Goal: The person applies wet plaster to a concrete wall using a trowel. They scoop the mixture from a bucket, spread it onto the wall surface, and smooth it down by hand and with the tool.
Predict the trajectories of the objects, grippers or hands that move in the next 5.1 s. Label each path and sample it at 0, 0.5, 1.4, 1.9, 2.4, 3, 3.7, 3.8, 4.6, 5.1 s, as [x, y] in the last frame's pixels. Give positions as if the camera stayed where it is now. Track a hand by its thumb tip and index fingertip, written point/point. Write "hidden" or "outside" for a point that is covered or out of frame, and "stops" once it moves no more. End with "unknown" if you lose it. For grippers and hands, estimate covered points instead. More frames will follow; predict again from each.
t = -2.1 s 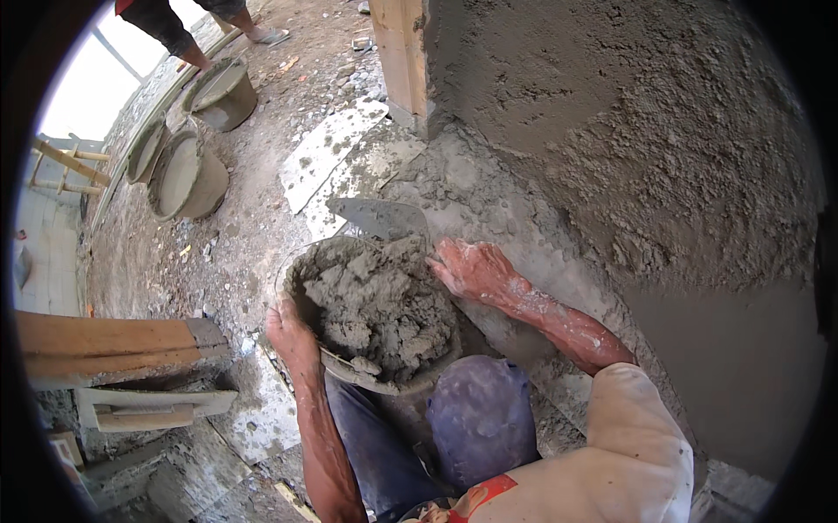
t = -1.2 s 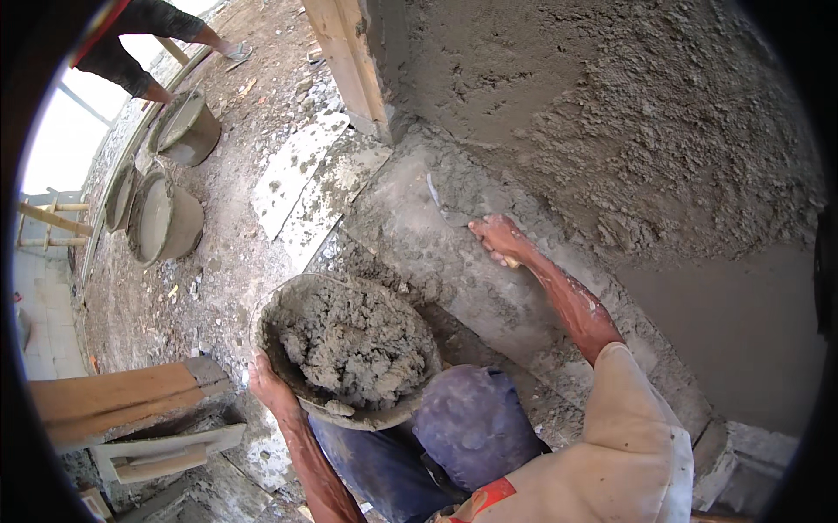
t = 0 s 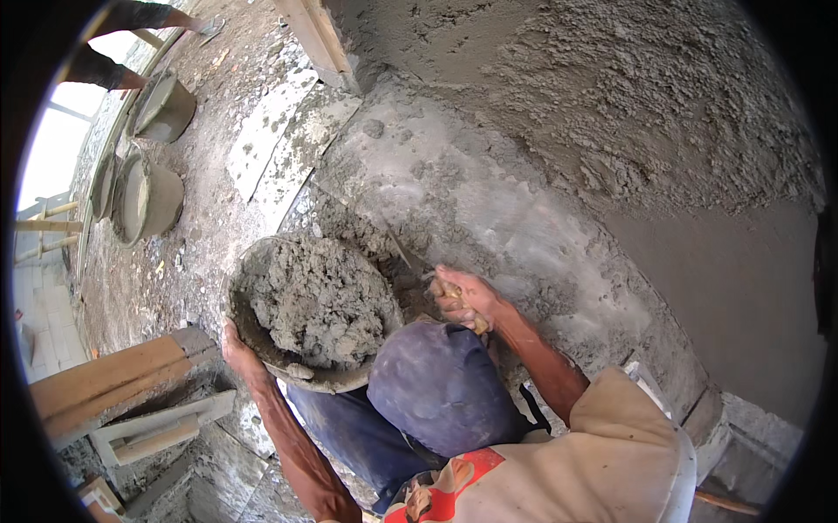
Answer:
pointed steel trowel with wooden handle: [403, 255] [424, 299] [417, 288] [361, 262] [401, 254] [487, 177] [348, 246] [344, 241] [493, 180] [500, 227]
bucket of lumpy mortar: [316, 311] [307, 325] [312, 320] [312, 320] [304, 326] [305, 319] [316, 309] [309, 316] [301, 317] [302, 314]
left hand: [225, 321]/[236, 310] [227, 339]/[235, 329] [232, 341]/[236, 333] [234, 339]/[240, 330] [231, 337]/[243, 331] [228, 336]/[243, 326] [233, 335]/[246, 329] [235, 333]/[248, 325] stops
right hand: [443, 263]/[441, 286] [451, 315]/[462, 318] [434, 311]/[451, 312] [369, 274]/[388, 281] [423, 263]/[431, 282] [501, 188]/[512, 206] [402, 267]/[410, 245] [404, 271]/[417, 255] [514, 214]/[527, 208] [512, 272]/[522, 256]

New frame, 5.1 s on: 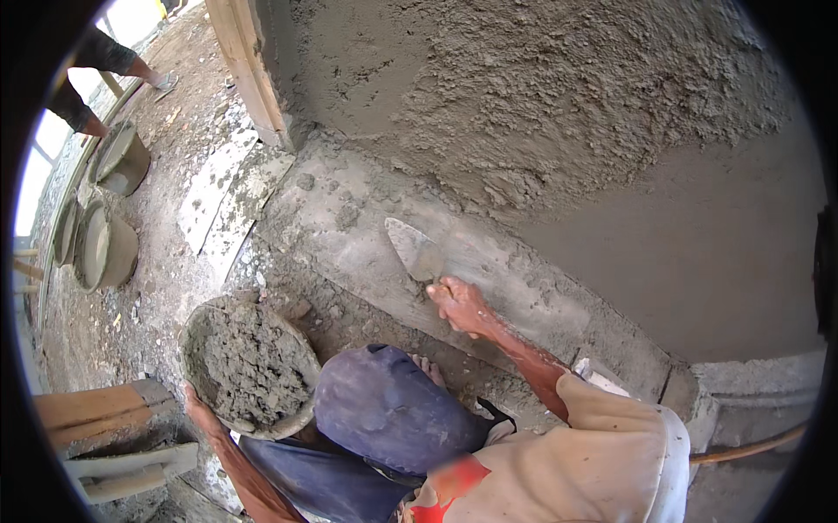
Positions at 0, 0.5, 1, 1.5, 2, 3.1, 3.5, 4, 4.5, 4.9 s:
pointed steel trowel with wooden handle: [419, 255] [549, 203] [434, 235] [296, 238] [362, 201] [475, 334] [467, 237] [315, 278] [440, 335] [516, 372]
bucket of lumpy mortar: [250, 365] [255, 365] [248, 368] [242, 374] [245, 377] [238, 367] [225, 337] [219, 372] [215, 402] [215, 402]
left hand: [184, 382]/[199, 374] [186, 382]/[198, 371] [184, 383]/[195, 374] [182, 390]/[193, 381] [172, 399]/[184, 390] [178, 387]/[189, 374] [189, 366]/[201, 358] [178, 370]/[194, 362] [311, 487]/[324, 486] outside
right hand: [435, 293]/[444, 280] [577, 248]/[585, 237] [458, 279]/[467, 266] [317, 237]/[314, 253] [372, 217]/[361, 229] [508, 344]/[517, 342] [485, 254]/[494, 252] [357, 283]/[358, 263] [421, 341]/[431, 334] [550, 403]/[557, 388]

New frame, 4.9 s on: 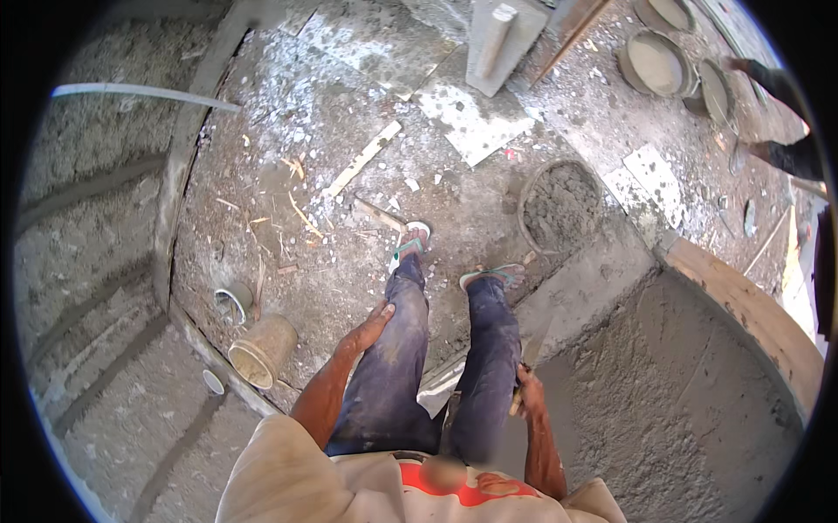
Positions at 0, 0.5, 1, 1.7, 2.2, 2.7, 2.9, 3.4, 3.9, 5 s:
pointed steel trowel with wooden handle: [532, 356] [470, 336] [467, 344] [429, 380] [416, 394] [422, 402] [441, 391] [449, 405] [431, 405] [634, 332]
left hand: [390, 308]/[387, 305] [338, 361]/[337, 353] [356, 397]/[363, 393] [261, 425]/[269, 406] [279, 402]/[290, 375] [353, 429]/[375, 407] [355, 410]/[375, 388] [330, 349]/[337, 326] [307, 322]/[311, 309] [539, 228]/[518, 197]
right hand: [519, 368]/[513, 369] [476, 381]/[482, 363] [468, 364]/[465, 343] [429, 412]/[435, 409] [406, 413]/[415, 413] [412, 414]/[419, 410] [421, 409]/[428, 403] [423, 419]/[431, 413] [403, 410]/[410, 410] [591, 367]/[600, 356]

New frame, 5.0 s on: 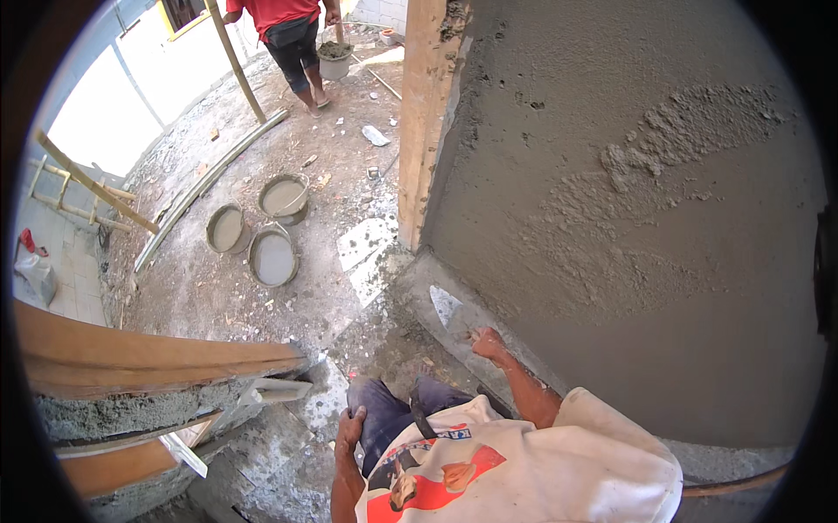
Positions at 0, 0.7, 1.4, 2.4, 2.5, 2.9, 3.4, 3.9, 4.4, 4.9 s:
pointed steel trowel with wooden handle: [450, 311] [460, 346] [419, 316] [433, 433] [432, 438] [457, 453] [448, 410] [403, 347] [408, 350] [393, 359]
bucket of wet plaster: [272, 258] [272, 258] [286, 253] [357, 285] [372, 294] [394, 336] [383, 346] stops
left hand: [364, 406]/[355, 406] [307, 298]/[299, 302] [283, 231]/[279, 226] [339, 296]/[337, 296] [355, 305]/[351, 307] [386, 337]/[376, 340] [367, 341]/[364, 344] [365, 445]/[353, 443] [387, 454]/[371, 448] [390, 457]/[373, 453]
right hand: [475, 346]/[470, 336] [462, 360]/[464, 360] [404, 334]/[411, 339] [417, 452]/[413, 453] [410, 462]/[411, 459] [446, 473]/[444, 472] [449, 429]/[457, 433] [408, 361]/[412, 359] [411, 366]/[416, 364] [400, 369]/[409, 369]

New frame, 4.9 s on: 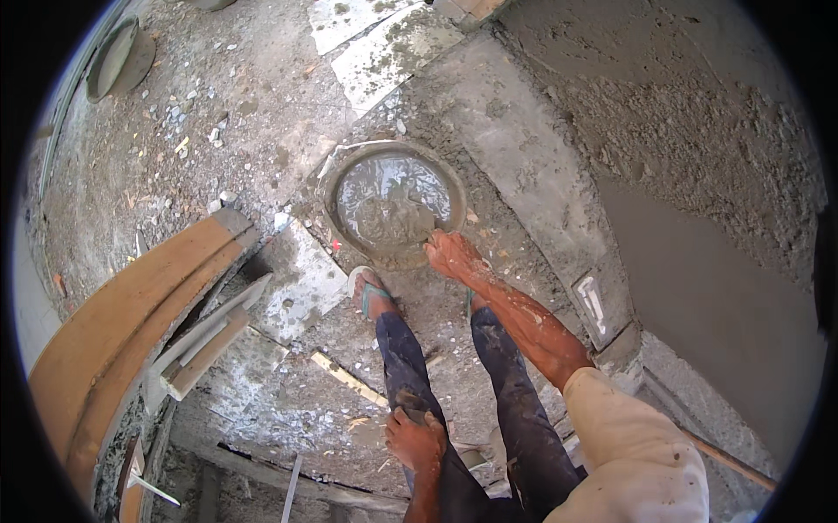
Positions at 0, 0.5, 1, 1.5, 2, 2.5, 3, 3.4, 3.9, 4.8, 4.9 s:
pointed steel trowel with wooden handle: [411, 225] [406, 229] [429, 208] [498, 214] [402, 221] [341, 270] [567, 158] [430, 219] [395, 227] [451, 218] [441, 211]
right hand: [430, 246]/[442, 243] [427, 256]/[438, 251] [483, 216]/[484, 226] [510, 256]/[518, 244] [421, 242]/[429, 234] [399, 281]/[401, 270] [563, 199]/[561, 199] [432, 243]/[442, 235] [419, 256]/[427, 245] [476, 250]/[484, 238] [448, 242]/[457, 233]

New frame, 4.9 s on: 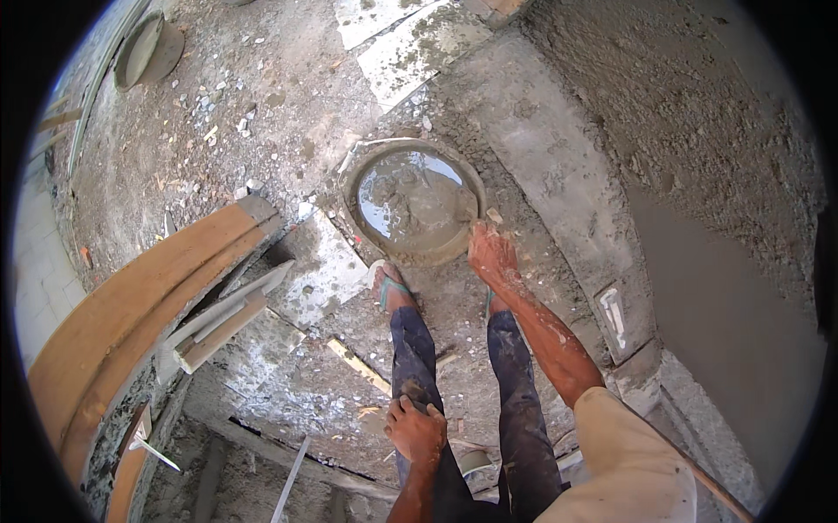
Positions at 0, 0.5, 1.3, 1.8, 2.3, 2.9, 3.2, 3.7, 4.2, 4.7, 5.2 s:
pointed steel trowel with wooden handle: [463, 209] [413, 225] [570, 146] [416, 214] [379, 276] [619, 215] [465, 208] [415, 226] [485, 269] [533, 206] [406, 219]
right hand: [469, 242]/[478, 233] [442, 254]/[450, 244] [585, 200]/[586, 195] [434, 239]/[439, 230] [436, 297]/[440, 281] [625, 272]/[623, 267] [478, 251]/[486, 242] [446, 253]/[453, 246] [573, 284]/[564, 288] [544, 258]/[552, 245] [427, 245]/[435, 237]

